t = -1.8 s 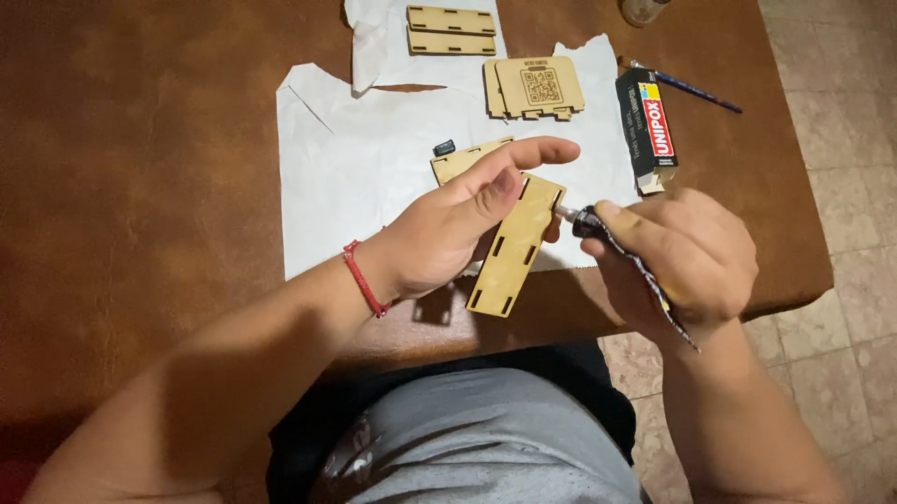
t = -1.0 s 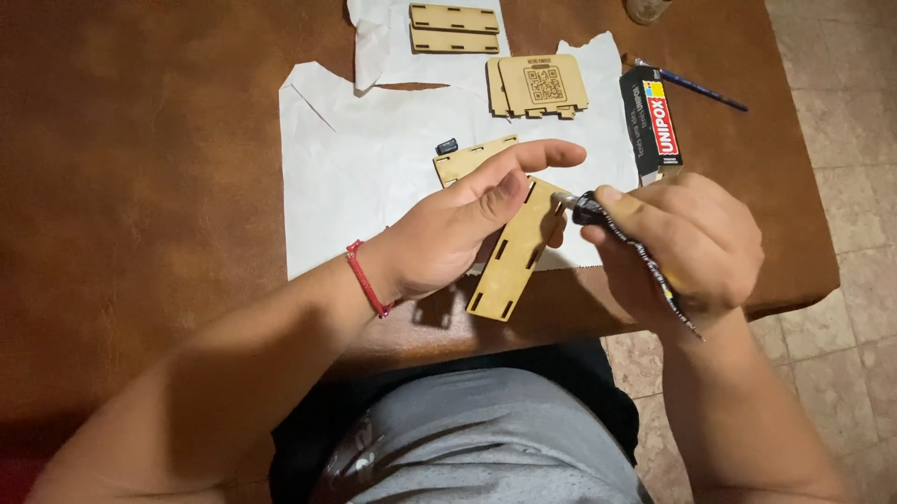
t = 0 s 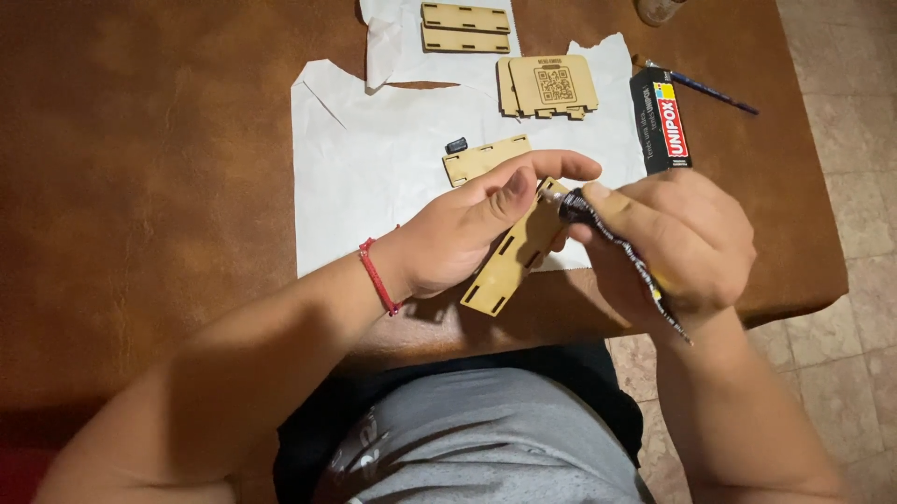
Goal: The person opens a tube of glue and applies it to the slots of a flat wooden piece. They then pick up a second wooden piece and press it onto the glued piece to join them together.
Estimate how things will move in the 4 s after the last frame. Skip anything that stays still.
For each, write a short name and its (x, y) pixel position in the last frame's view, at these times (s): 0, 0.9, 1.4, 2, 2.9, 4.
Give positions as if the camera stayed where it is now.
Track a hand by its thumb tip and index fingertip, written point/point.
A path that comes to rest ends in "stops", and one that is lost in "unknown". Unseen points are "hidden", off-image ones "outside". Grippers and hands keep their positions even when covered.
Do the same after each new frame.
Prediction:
black glue tube: (621, 251) (625, 245) (639, 244) (602, 250) (642, 259) (668, 279)
right hand: (576, 225)/(592, 197) (581, 219)/(597, 195) (594, 221)/(610, 198) (560, 225)/(574, 200) (594, 235)/(610, 209) (621, 257)/(635, 231)

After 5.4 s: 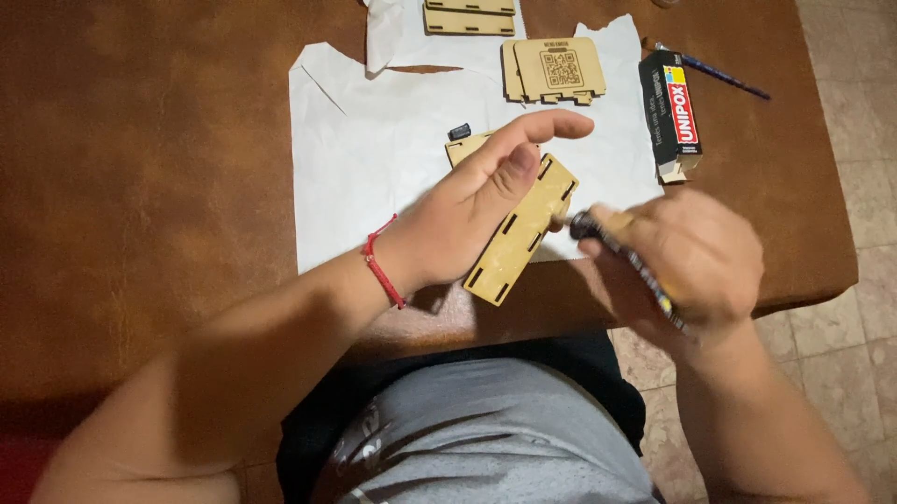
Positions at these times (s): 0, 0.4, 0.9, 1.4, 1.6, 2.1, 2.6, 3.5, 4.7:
black glue tube: (629, 262) (629, 257) (642, 242) (609, 282) (633, 236) (581, 287) (577, 281) (568, 319) (593, 320)
slotted wooden strip: (520, 230) (520, 227) (518, 228) (519, 228) (515, 230) (516, 223) (515, 221) (514, 209) (511, 210)
left hand: (529, 147)/(589, 134) (525, 144)/(588, 131) (526, 144)/(585, 131) (524, 144)/(584, 132) (522, 142)/(587, 140) (520, 137)/(583, 135) (514, 135)/(582, 132) (511, 125)/(574, 123) (512, 124)/(570, 121)
right hand: (583, 241)/(600, 220) (582, 233)/(600, 215) (594, 218)/(612, 199) (569, 243)/(581, 224) (586, 215)/(598, 201) (529, 268)/(540, 245) (526, 261)/(541, 237) (520, 298)/(532, 270) (543, 302)/(552, 277)

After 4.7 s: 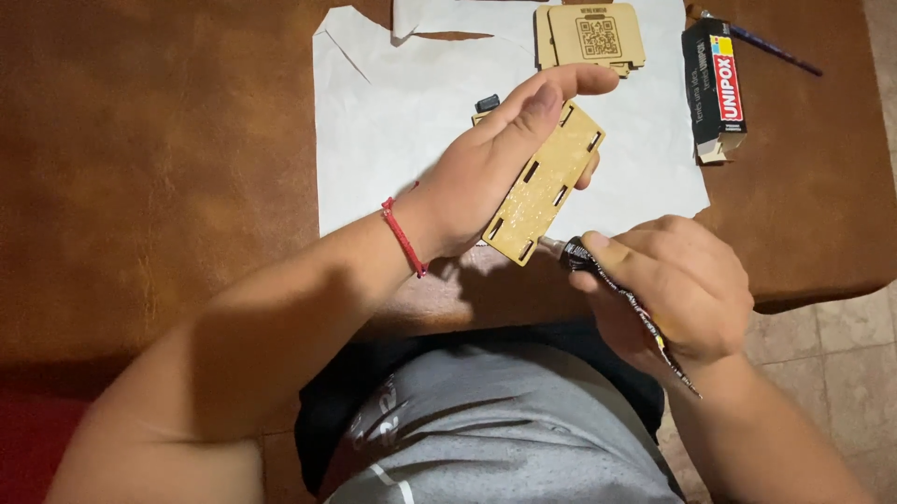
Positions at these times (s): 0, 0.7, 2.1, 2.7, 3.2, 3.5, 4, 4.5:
black glue tube: (628, 301) (624, 291) (680, 217) (662, 228) (615, 288) (656, 223) (623, 248) (678, 193)
slotted wooden strip: (544, 183) (543, 188) (550, 203) (549, 203) (549, 207) (549, 206) (545, 204) (542, 202)
left hand: (553, 87)/(612, 89) (559, 87)/(614, 91) (572, 104)/(626, 108) (571, 108)/(623, 107) (569, 109)/(624, 110) (569, 109)/(623, 110) (567, 104)/(620, 105) (565, 101)/(620, 104)
right hand: (575, 281)/(585, 256) (577, 264)/(591, 237) (624, 194)/(634, 173) (610, 210)/(617, 189) (576, 243)/(584, 231) (612, 202)/(610, 183) (579, 215)/(587, 201) (624, 168)/(619, 161)

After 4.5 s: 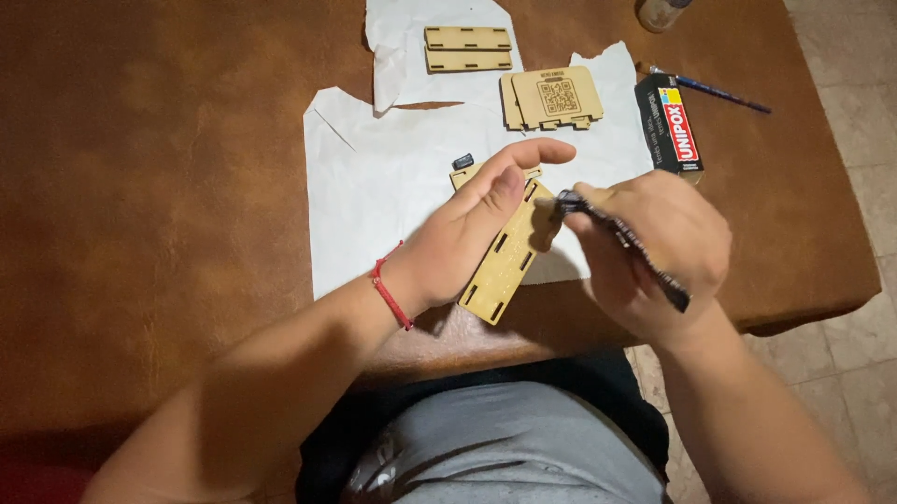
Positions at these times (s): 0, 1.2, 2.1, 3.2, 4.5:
black glue tube: (621, 241) (662, 199) (616, 159) stops
slotted wooden strip: (509, 252) (512, 252) (456, 158) (529, 190) (505, 213)
left hand: (517, 167)/(570, 162) (517, 168)/(573, 162) (452, 102)/(477, 43) (538, 199)/(555, 138) (464, 145)/(403, 160)
right hand: (573, 221)/(573, 212) (617, 177)/(616, 172) (620, 152)/(616, 151) (617, 231)/(610, 216) (523, 171)/(533, 165)

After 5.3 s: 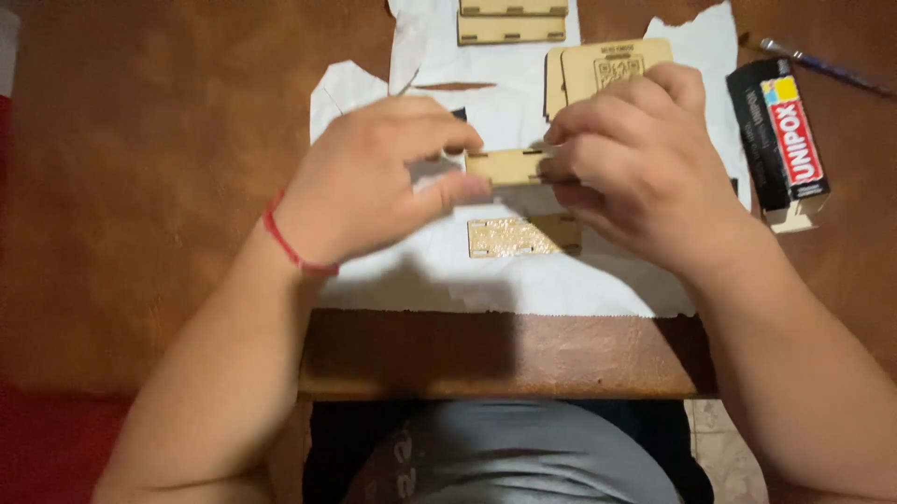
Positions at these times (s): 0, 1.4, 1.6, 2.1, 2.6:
slotted wooden strip: (523, 235) (523, 235) (519, 235) (534, 191) (535, 132)
slotted wooden strip: (516, 168) (516, 229) (513, 227) (531, 185) (532, 123)
left hand: (484, 175)/(473, 153) (487, 251)/(458, 226) (488, 249)/(459, 215) (497, 213)/(472, 196) (479, 143)/(467, 126)
right hand: (544, 175)/(559, 166) (565, 263)/(558, 226) (562, 262)/(556, 229) (607, 195)/(596, 156) (577, 138)/(585, 152)

